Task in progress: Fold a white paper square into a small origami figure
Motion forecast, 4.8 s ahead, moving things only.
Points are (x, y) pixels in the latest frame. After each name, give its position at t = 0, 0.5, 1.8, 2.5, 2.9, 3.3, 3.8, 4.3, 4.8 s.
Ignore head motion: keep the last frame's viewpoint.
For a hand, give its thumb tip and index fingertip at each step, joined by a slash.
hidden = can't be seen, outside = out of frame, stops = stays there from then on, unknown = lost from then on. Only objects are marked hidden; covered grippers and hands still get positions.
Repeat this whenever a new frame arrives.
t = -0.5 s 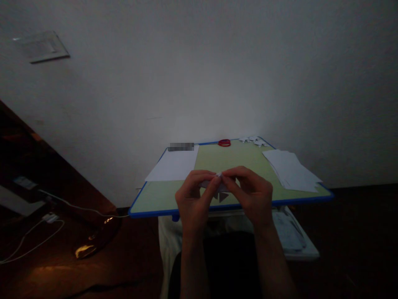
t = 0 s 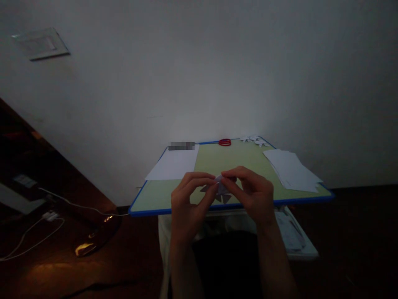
left hand: (217, 187)/(218, 186) (221, 180)/(219, 181) (225, 180)/(221, 179) (225, 184)/(224, 181) (226, 184)/(222, 182) (226, 185)/(222, 184) (226, 187)/(222, 187) (228, 189)/(230, 186) (224, 186)/(225, 187)
right hand: (223, 182)/(222, 178) (225, 181)/(224, 179) (228, 179)/(230, 178) (228, 182)/(228, 181) (228, 185)/(228, 183) (230, 184)/(228, 183) (228, 183)/(227, 185) (236, 180)/(234, 182) (233, 178)/(231, 181)

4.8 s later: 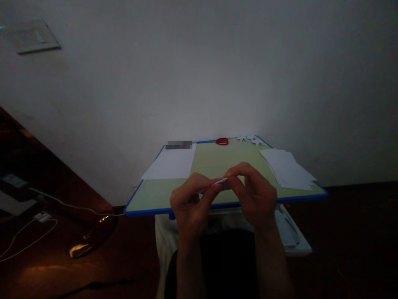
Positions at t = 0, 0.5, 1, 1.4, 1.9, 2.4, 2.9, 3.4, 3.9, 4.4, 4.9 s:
folded white origami paper: (221, 184) (221, 182) (220, 184) (221, 185) (219, 188) (219, 190) stops
left hand: (221, 186)/(223, 186) (223, 185)/(222, 179) (220, 183)/(217, 178) (225, 186)/(219, 181) (219, 181)/(212, 184) (223, 184)/(214, 187) (218, 180)/(219, 181) (215, 180)/(216, 181) (216, 186)/(220, 188) (218, 187)/(222, 187) (226, 187)/(222, 183)
right hand: (230, 178)/(228, 181) (231, 172)/(228, 174) (227, 171)/(225, 173) (226, 172)/(224, 175) (220, 175)/(215, 170) (221, 177)/(217, 176) (223, 175)/(223, 176) (220, 176)/(223, 176) (222, 180)/(222, 180) (223, 178)/(225, 180) (224, 176)/(225, 178)

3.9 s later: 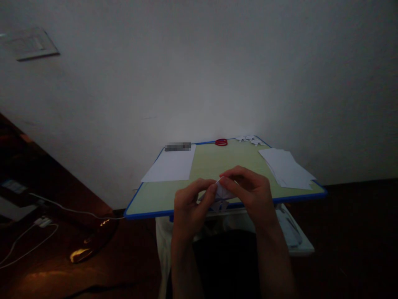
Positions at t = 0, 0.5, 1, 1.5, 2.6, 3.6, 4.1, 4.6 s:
folded white origami paper: (221, 193) (223, 193) (221, 190) (221, 187) (219, 184) (216, 187) (223, 192) (221, 191)
left hand: (215, 187)/(219, 189) (217, 188)/(221, 187) (225, 188)/(222, 184) (222, 184)/(218, 182) (220, 191)/(215, 181) (213, 188)/(213, 181) (219, 192)/(209, 180) (218, 197)/(215, 194)
right hand: (221, 181)/(221, 180) (222, 179)/(224, 181) (223, 176)/(224, 179) (221, 174)/(221, 176) (223, 169)/(219, 173) (220, 189)/(218, 185) (221, 194)/(224, 190) (219, 199)/(220, 189)

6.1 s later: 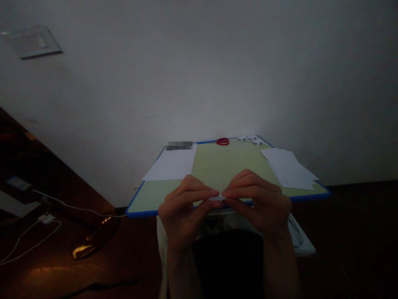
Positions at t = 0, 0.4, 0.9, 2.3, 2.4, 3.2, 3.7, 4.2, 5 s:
folded white origami paper: (220, 199) (220, 199) (221, 197) (215, 198) (213, 192) (219, 196) (221, 196) (218, 195) (219, 199)
left hand: (223, 204)/(220, 196) (223, 203)/(221, 198) (218, 195)/(217, 198) (215, 205)/(210, 200) (220, 204)/(212, 188) (219, 197)/(219, 197) (225, 201)/(224, 195) (224, 199)/(218, 193) (219, 202)/(206, 172)
right hand: (224, 201)/(224, 198) (223, 202)/(224, 195) (222, 203)/(224, 198) (220, 199)/(219, 196) (223, 193)/(226, 189) (224, 198)/(226, 192) (225, 197)/(229, 192) (228, 202)/(229, 191) (230, 198)/(223, 193)

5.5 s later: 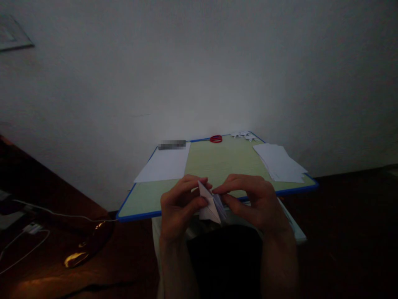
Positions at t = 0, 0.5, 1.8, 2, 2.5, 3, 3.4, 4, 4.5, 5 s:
folded white origami paper: (212, 204) (216, 208) (212, 206) (208, 197) (209, 194) (204, 201) (203, 202) (204, 198) (205, 194) (208, 192)
left hand: (209, 202)/(204, 183) (213, 205)/(209, 187) (209, 203)/(203, 190) (204, 197)/(196, 195) (208, 199)/(198, 193) (213, 204)/(209, 197) (214, 208)/(207, 202) (206, 199)/(204, 197) (213, 201)/(208, 191) (192, 196)/(192, 195)
right hand: (223, 198)/(213, 197) (224, 201)/(219, 203) (220, 200)/(216, 200) (216, 216)/(214, 187) (221, 197)/(215, 187) (220, 202)/(213, 194) (219, 204)/(212, 197) (215, 199)/(212, 192) (212, 197)/(211, 188) (216, 195)/(218, 189)

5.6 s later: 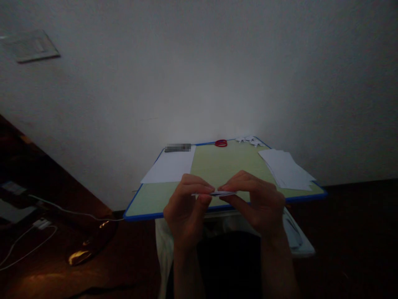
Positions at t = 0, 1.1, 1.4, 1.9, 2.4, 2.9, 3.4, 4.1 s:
folded white origami paper: (216, 194) (224, 181) (222, 182) (218, 184) (216, 185) (216, 178) (214, 177) (208, 179)
left hand: (210, 195)/(210, 192) (216, 186)/(214, 183) (218, 191)/(215, 187) (215, 187)/(213, 191) (212, 187)/(208, 191) (213, 190)/(209, 188) (203, 184)/(201, 185) (201, 180)/(196, 165)
right hand: (223, 198)/(224, 192) (222, 185)/(225, 167) (218, 185)/(220, 176) (221, 179)/(223, 184) (217, 185)/(217, 183) (228, 175)/(223, 174) (229, 176)/(224, 181) (216, 185)/(212, 174)

